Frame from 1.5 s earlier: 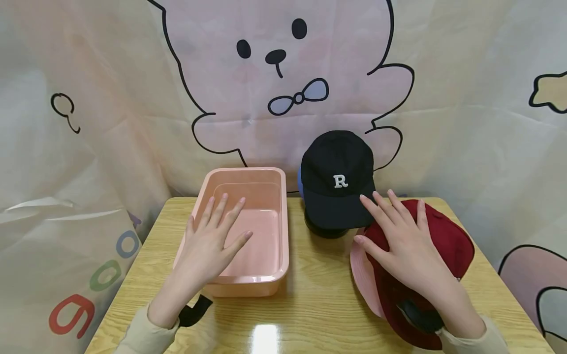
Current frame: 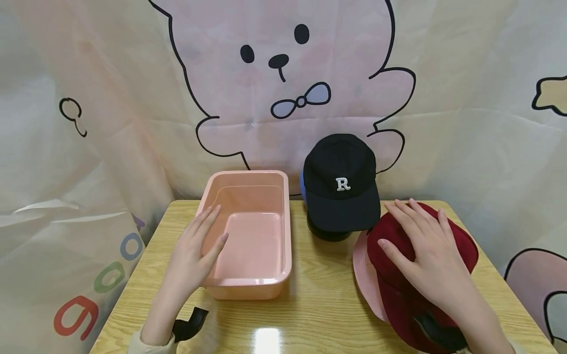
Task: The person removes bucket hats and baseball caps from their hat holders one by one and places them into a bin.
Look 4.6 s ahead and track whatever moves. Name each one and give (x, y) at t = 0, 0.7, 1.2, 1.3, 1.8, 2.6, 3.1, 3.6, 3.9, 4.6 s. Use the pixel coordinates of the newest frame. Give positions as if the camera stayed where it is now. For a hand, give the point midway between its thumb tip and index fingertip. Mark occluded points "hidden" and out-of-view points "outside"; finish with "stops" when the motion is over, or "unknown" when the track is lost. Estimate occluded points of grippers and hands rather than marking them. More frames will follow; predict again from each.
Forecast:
left hand: (227, 222) (211, 227) (196, 233) (195, 233) (190, 237) (185, 242) (187, 244) (183, 245) (182, 247) (182, 251)
right hand: (387, 226) (403, 226) (413, 227) (415, 227) (418, 226) (428, 224) (432, 223) (436, 221) (439, 223) (443, 226)

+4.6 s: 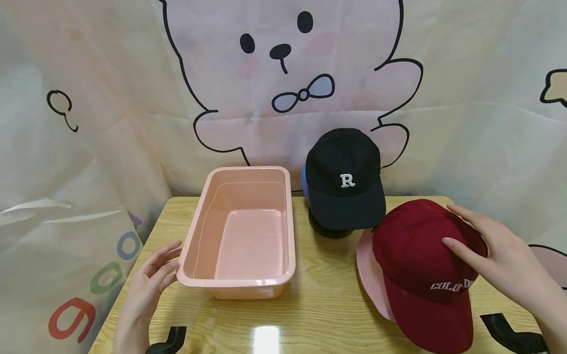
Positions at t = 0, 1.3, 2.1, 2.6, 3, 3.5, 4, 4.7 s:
right hand: (453, 225) (448, 223) (449, 224) (448, 232) (452, 236) (460, 240) (474, 248) (488, 255)

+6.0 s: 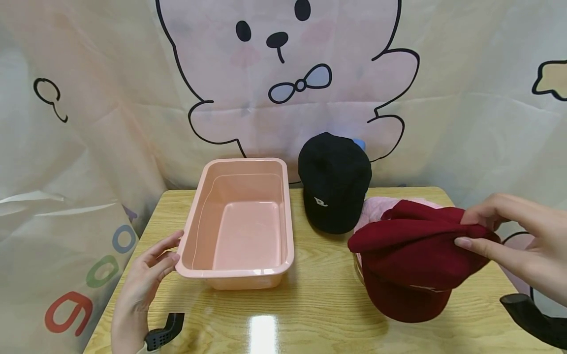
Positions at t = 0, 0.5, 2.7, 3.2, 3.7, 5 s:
dark red Colorado baseball cap: (419, 257) (413, 259) hidden hidden (291, 216) (249, 204)

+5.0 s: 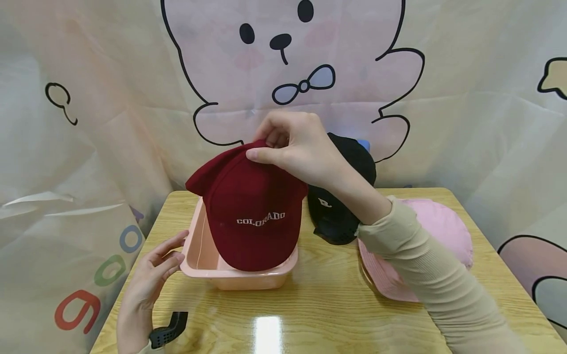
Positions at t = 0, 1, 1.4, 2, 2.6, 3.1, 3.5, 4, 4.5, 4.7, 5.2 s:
dark red Colorado baseball cap: (252, 205) (246, 207) (246, 216) (248, 228) (249, 232) (251, 232) (251, 231) stops
right hand: (255, 151) (245, 160) (244, 173) (246, 191) (253, 201) (257, 201) (257, 197) (255, 194) (258, 193) (258, 193) (267, 192)

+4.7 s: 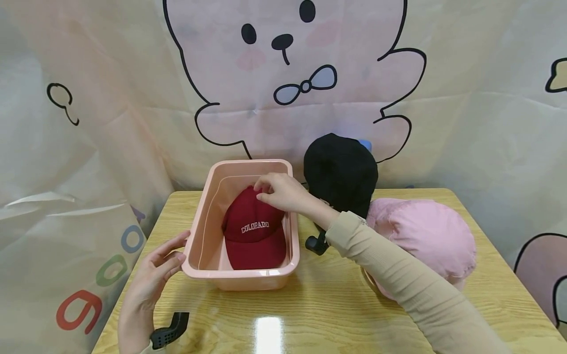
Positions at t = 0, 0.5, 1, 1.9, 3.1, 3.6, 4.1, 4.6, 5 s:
right hand: (259, 194) (268, 193) (281, 192) (312, 197) (366, 216) (386, 225) (400, 228) (413, 231) (420, 232)

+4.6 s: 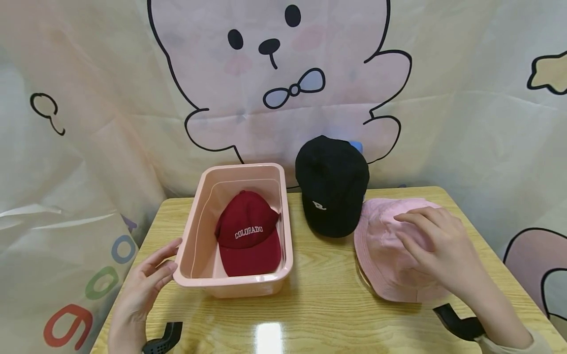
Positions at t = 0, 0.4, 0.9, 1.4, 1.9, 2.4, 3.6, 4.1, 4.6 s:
right hand: (402, 230) (410, 231) (419, 233) (421, 234) (421, 234) (423, 235) (431, 225) (439, 221) (451, 212)

